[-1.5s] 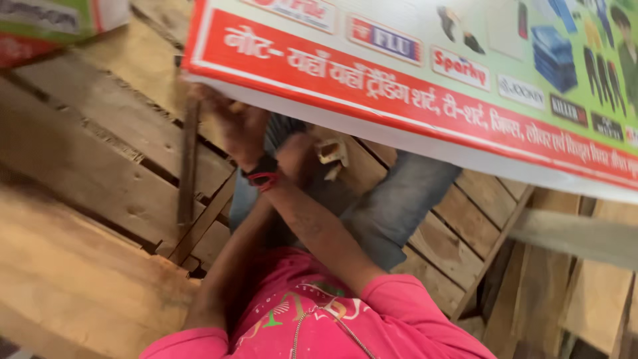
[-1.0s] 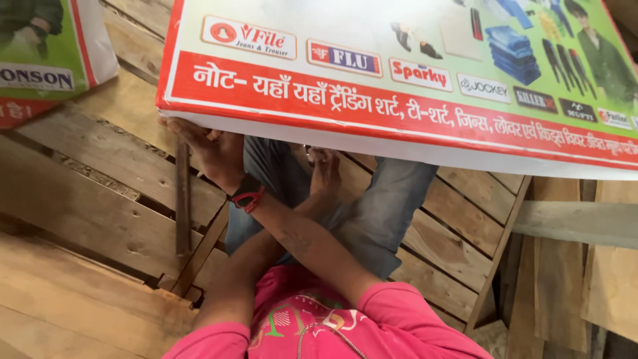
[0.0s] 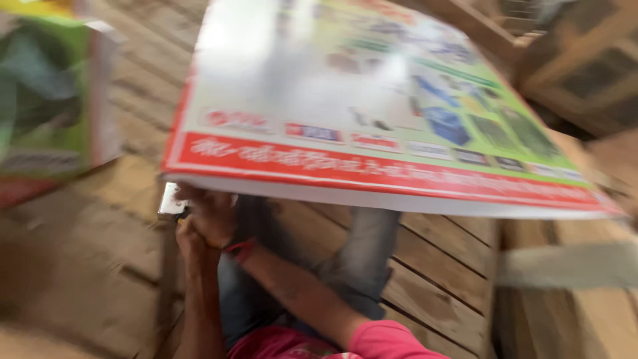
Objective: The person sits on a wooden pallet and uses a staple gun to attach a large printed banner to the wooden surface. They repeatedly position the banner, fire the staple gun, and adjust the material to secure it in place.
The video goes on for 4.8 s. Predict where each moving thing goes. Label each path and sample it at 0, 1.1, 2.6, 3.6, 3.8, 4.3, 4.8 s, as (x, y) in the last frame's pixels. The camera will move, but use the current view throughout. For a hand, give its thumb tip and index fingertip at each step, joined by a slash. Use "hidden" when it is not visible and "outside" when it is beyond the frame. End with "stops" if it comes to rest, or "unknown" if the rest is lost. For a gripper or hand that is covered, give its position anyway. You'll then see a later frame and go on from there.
large printed banner on a frame: (384, 100) (372, 102) (366, 108) (367, 99) (368, 102) stops
metal staple gun: (174, 201) (156, 204) (152, 212) (164, 207) (158, 218) (152, 214) (193, 254)
left hand: (209, 210)/(207, 205) (163, 241)/(145, 199) (168, 221)/(154, 212) (198, 203)/(193, 201) (193, 218)/(185, 207) (195, 228)/(187, 216) (231, 255)/(207, 242)
right hand: (184, 186)/(186, 179) (192, 175)/(187, 166) (184, 182)/(183, 173) (197, 173)/(198, 166) (221, 168)/(222, 165) (223, 176)/(231, 171) (235, 174)/(242, 168)

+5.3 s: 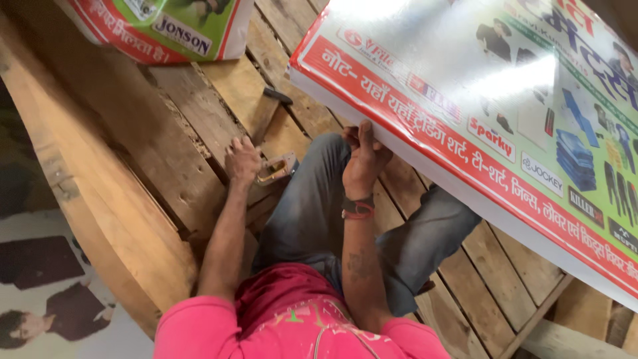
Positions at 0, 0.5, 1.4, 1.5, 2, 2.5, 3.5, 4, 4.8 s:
large printed banner on a frame: (513, 98) (514, 99) (546, 62) (544, 63) (544, 85) (507, 109) (479, 106) (475, 105) (474, 104)
metal staple gun: (276, 170) (276, 170) (276, 170) (276, 170) (276, 170) (276, 170) (267, 171) (260, 170) (296, 128)
wooden-handled hammer: (258, 135) (249, 113) (270, 131) (305, 89) (274, 114) (212, 158) (197, 161) stops
left hand: (262, 142)/(247, 134) (244, 131)/(246, 135) (291, 131)/(293, 119) (299, 123)/(297, 117) (279, 130)/(280, 132) (218, 157)/(198, 150) (267, 189)/(255, 172) (266, 194)/(254, 165) (279, 160)/(274, 121)
right hand: (367, 123)/(374, 116) (376, 117)/(385, 111) (446, 75)/(443, 73) (446, 76)/(444, 73) (409, 104)/(418, 96) (355, 131)/(357, 127) (337, 130)/(345, 127) (321, 119)/(332, 121) (323, 120)/(338, 113)

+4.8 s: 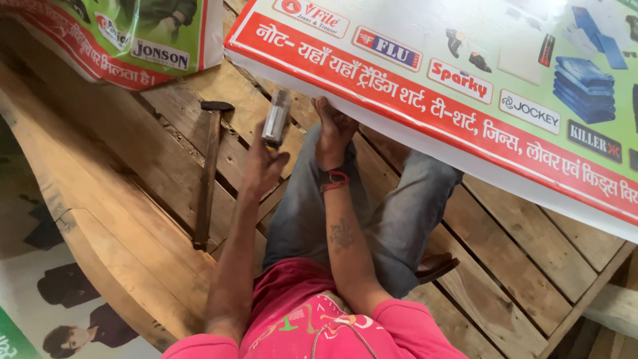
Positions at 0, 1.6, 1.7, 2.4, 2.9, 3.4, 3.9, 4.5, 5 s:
large printed banner on a frame: (488, 48) (455, 107) (446, 99) (479, 73) (491, 45) (492, 49) (489, 52) (489, 57) (487, 58)
metal staple gun: (276, 120) (278, 138) (279, 143) (308, 144) (308, 140) (338, 139) (356, 137) (350, 136) (334, 140)
left hand: (286, 154)/(273, 115) (297, 154)/(293, 142) (300, 160)/(295, 144) (316, 164)/(316, 145) (320, 160)/(316, 145) (332, 165)/(332, 134) (348, 167)/(350, 137) (353, 153)/(344, 146) (345, 156)/(342, 148)
right hand: (322, 103)/(338, 93) (368, 125)/(375, 122) (380, 126)/(382, 124) (400, 130)/(410, 125) (373, 118)/(383, 114) (377, 117)/(391, 109) (377, 120)/(372, 116) (373, 119)/(372, 115) (370, 117)/(370, 118)

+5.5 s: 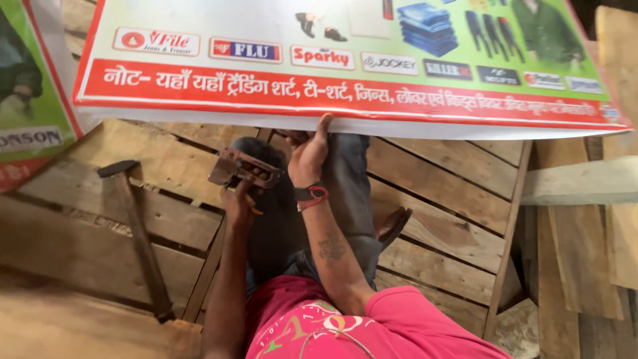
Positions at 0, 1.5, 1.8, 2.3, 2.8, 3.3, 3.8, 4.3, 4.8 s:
large printed banner on a frame: (339, 25) (316, 38) (321, 42) (319, 43) (318, 41) (320, 37) (325, 43) (323, 47) (323, 50)
metal staple gun: (245, 171) (243, 171) (243, 168) (256, 154) (254, 154) (256, 151) (242, 171) (225, 175) (210, 168)
left hand: (250, 178)/(248, 167) (258, 190)/(257, 180) (256, 192)/(245, 167) (259, 185)/(248, 149) (265, 168)/(253, 156) (265, 164)/(256, 156) (256, 193)/(254, 181) (230, 187)/(226, 169) (237, 187)/(229, 182)
right hand: (332, 117)/(311, 113) (271, 129)/(282, 126) (268, 132)/(280, 126) (271, 131)/(276, 125) (270, 133)/(273, 127) (269, 130)/(278, 121) (273, 134)/(277, 125) (261, 134)/(269, 126) (262, 134)/(272, 134)

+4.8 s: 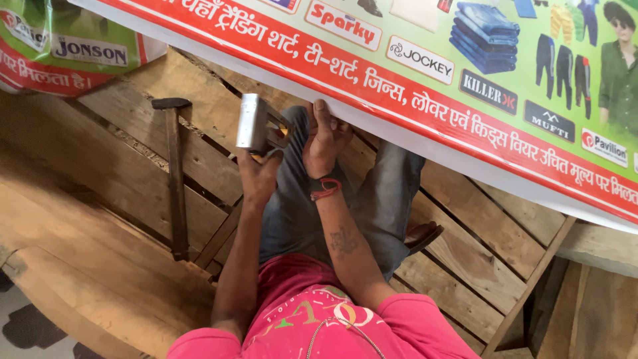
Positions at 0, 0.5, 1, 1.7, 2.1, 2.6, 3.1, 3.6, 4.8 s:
metal staple gun: (259, 125) (290, 131) (297, 127) (294, 131) (291, 129) (259, 152) (273, 194) (276, 194) (275, 133)
left hand: (280, 151)/(273, 143) (295, 157)/(287, 130) (298, 152)/(290, 131) (306, 142)/(294, 137) (303, 143)/(295, 133) (262, 177)/(263, 147) (254, 208)/(278, 184) (258, 209)/(283, 189) (294, 153)/(281, 131)
right hand: (321, 104)/(331, 107) (322, 107)/(333, 100) (321, 108)/(327, 102) (320, 103)/(322, 110) (323, 104)/(332, 99) (320, 109)/(317, 100) (329, 105)/(339, 94) stops

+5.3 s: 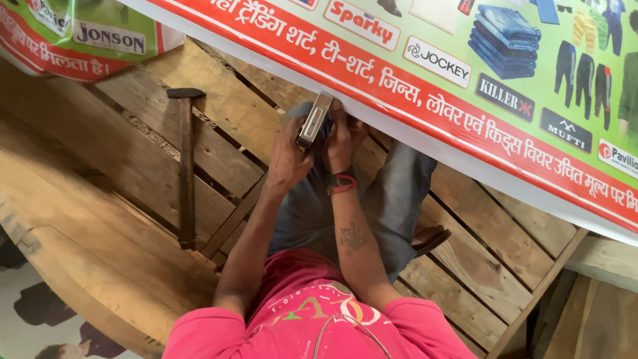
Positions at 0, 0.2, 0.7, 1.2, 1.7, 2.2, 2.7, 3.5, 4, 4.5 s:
large printed banner on a frame: (434, 30) (433, 30) (432, 35) (432, 32) (430, 40) (435, 35) (442, 65) (416, 66) (415, 71) (413, 75)
metal staple gun: (314, 121) (315, 120) (318, 121) (315, 118) (313, 118) (286, 129) (288, 140) (301, 141) (302, 140) (324, 136)
left hand: (314, 142)/(308, 117) (315, 141)/(308, 117) (310, 146)/(307, 110) (309, 144)/(307, 118) (318, 128)/(314, 122) (297, 145)/(293, 143) (294, 149)/(290, 139) (304, 159)/(306, 145) (298, 163)/(310, 146) (325, 168)/(323, 142)
right hand: (338, 106)/(339, 103) (338, 104)/(339, 101) (340, 113)/(336, 105) (334, 105)/(331, 97) (335, 104)/(340, 105) (337, 101)/(346, 94) (394, 114)/(390, 107) (388, 128)/(395, 123) (383, 128)/(392, 123) (381, 127)/(392, 122)

